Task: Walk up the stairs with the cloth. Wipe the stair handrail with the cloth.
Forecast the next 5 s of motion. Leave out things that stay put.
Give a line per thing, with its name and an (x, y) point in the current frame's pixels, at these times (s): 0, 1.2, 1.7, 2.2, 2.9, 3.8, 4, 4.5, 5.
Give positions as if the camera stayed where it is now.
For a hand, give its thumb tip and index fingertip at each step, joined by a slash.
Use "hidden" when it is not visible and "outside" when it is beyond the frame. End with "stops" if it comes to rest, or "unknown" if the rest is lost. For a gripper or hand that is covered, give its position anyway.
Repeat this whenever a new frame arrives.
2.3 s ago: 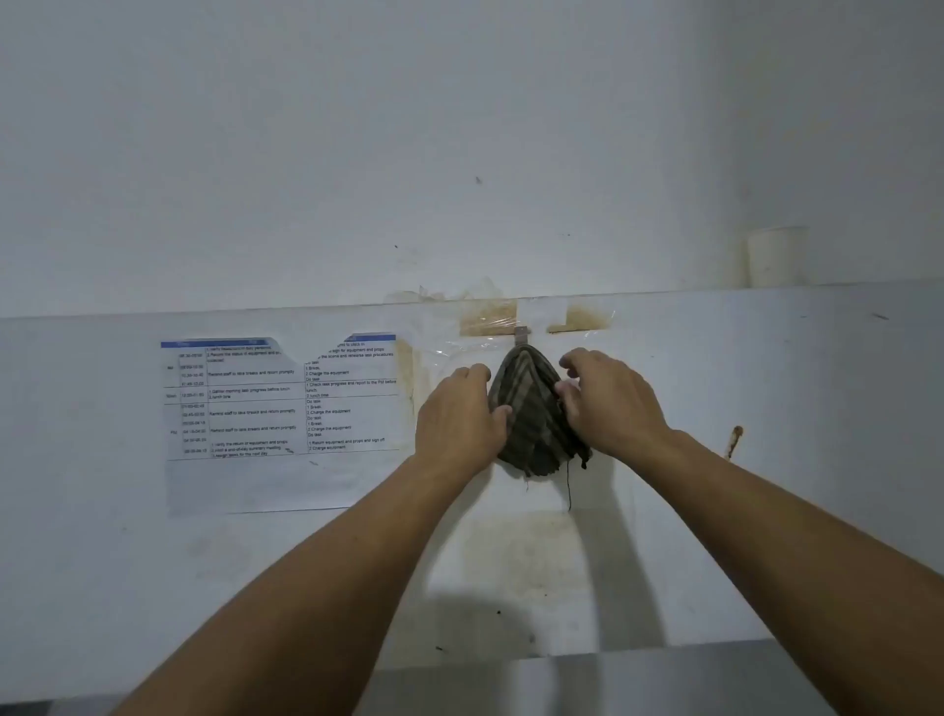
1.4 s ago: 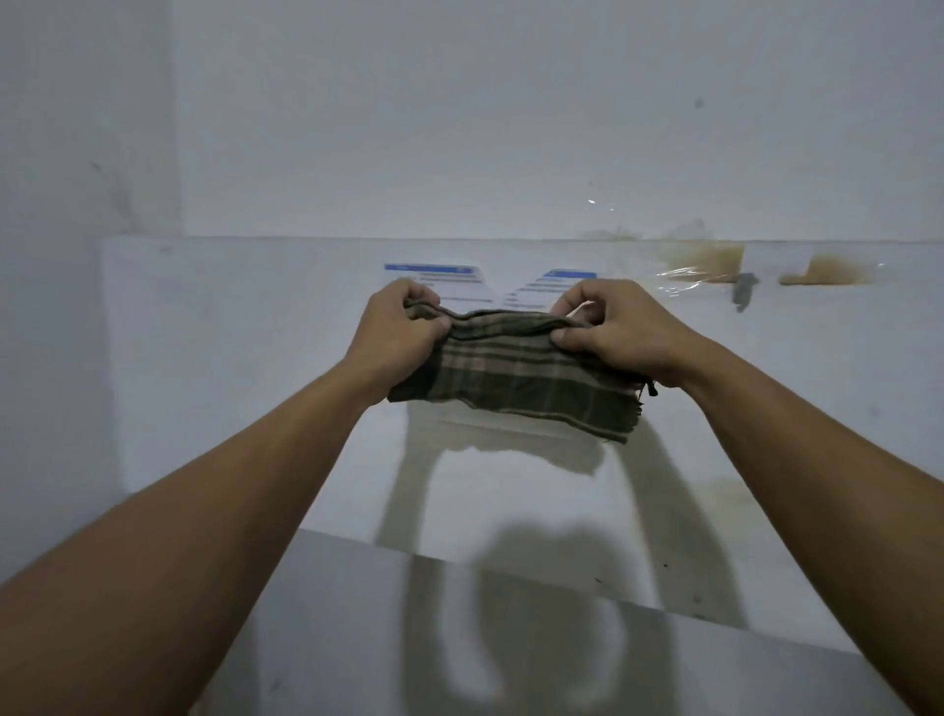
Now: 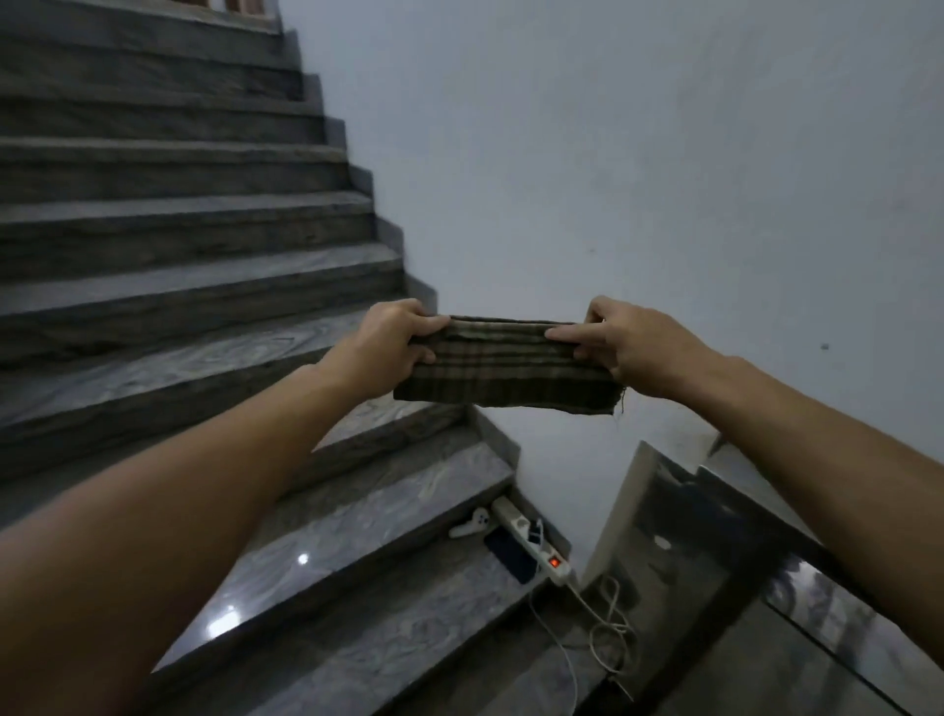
green plaid cloth: (507, 363) (125, 1) outside outside outside outside outside outside outside
left hand: (428, 354)/(444, 319) outside outside outside outside outside outside outside outside
right hand: (574, 346)/(547, 331) outside outside outside outside outside outside outside outside

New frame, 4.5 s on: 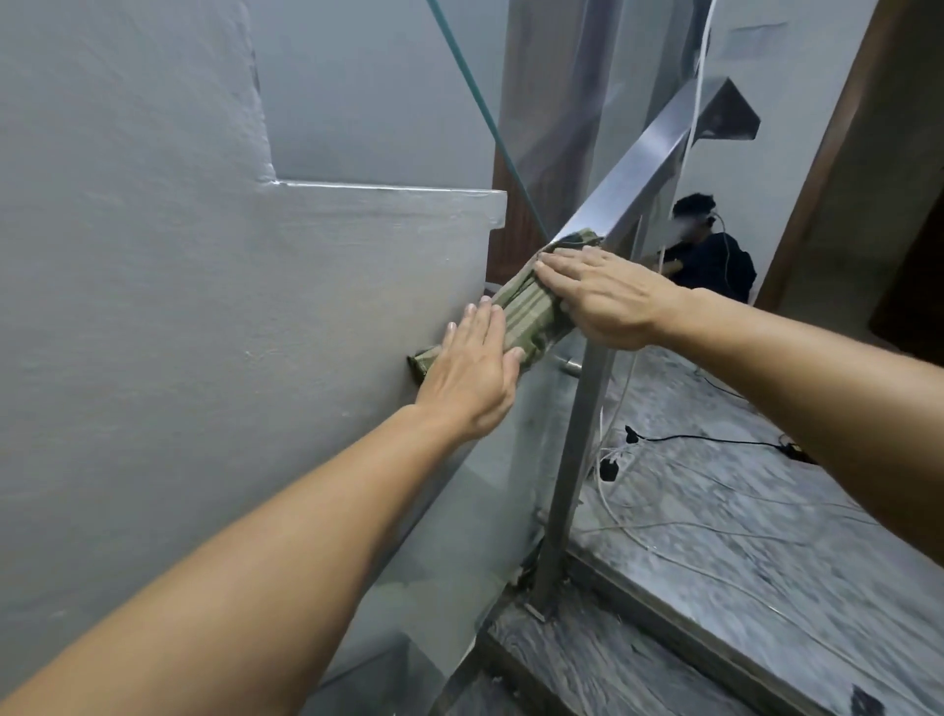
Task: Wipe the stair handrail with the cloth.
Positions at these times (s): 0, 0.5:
green plaid cloth: (524, 313) (454, 389)
left hand: (515, 347)/(496, 305) (449, 447)/(417, 386)
right hand: (564, 304)/(539, 261) (492, 386)/(471, 342)

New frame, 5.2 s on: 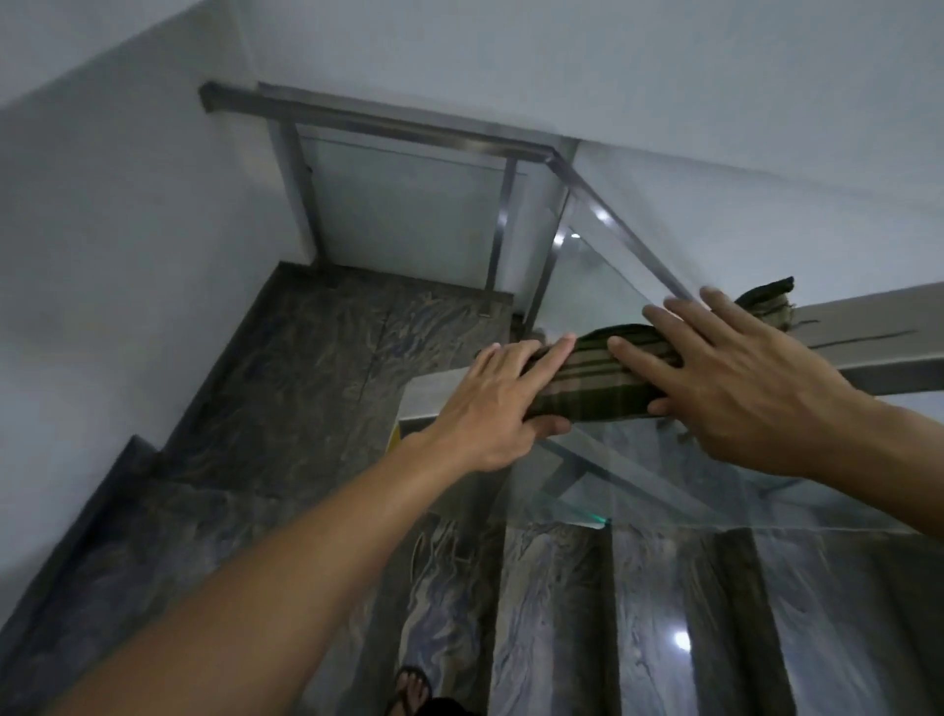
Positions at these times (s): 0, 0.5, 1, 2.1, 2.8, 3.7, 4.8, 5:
green plaid cloth: (612, 376) (605, 375) (493, 385) (443, 395) (409, 426) (406, 418) (432, 409) (439, 402)
left hand: (572, 420)/(568, 328) (542, 415)/(568, 341) (444, 431)/(477, 361) (411, 419)/(449, 371) (403, 424)/(425, 415) (389, 396)/(430, 421) (443, 405)/(467, 416) (462, 406)/(485, 419)
right hand: (655, 392)/(638, 332) (643, 404)/(648, 350) (503, 404)/(514, 338) (425, 397)/(487, 381) (384, 429)/(408, 430) (385, 418)/(410, 434) (392, 406)/(417, 416) (401, 383)/(433, 399)

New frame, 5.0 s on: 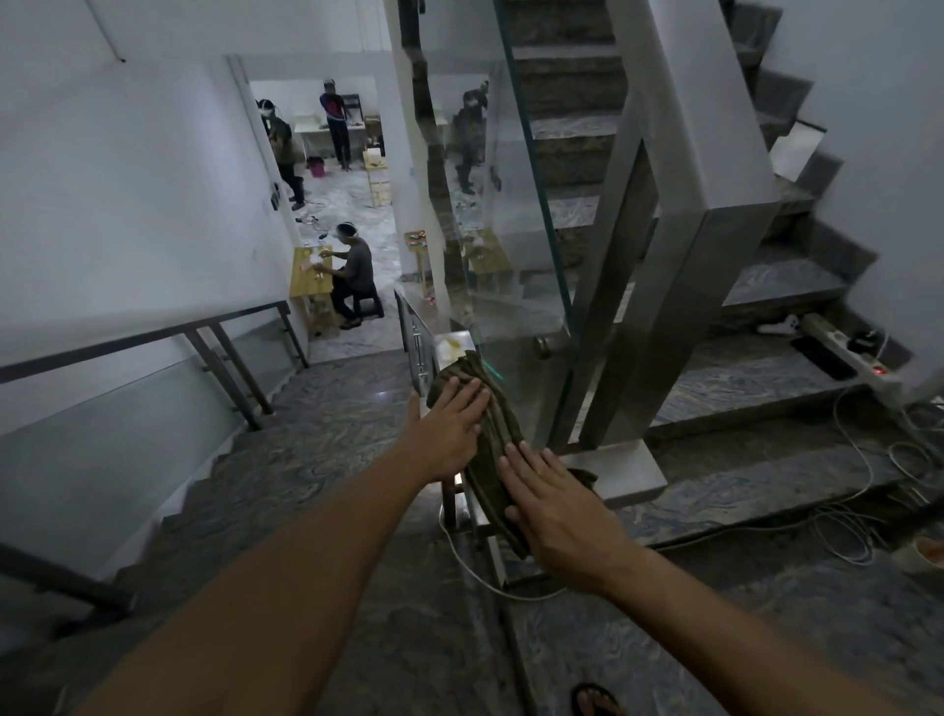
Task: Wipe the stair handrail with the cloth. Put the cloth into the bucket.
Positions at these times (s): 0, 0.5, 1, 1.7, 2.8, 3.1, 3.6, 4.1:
green plaid cloth: (491, 447) (485, 401) (471, 379) (517, 465) outside outside outside outside
left hand: (478, 419)/(486, 384) (478, 371)/(490, 341) (461, 356)/(460, 323) (502, 474)/(485, 413) (895, 548)/(890, 556) outside outside outside
right hand: (502, 506)/(499, 448) (467, 433)/(486, 392) (458, 420)/(473, 377) (569, 541)/(548, 495) outside outside outside outside

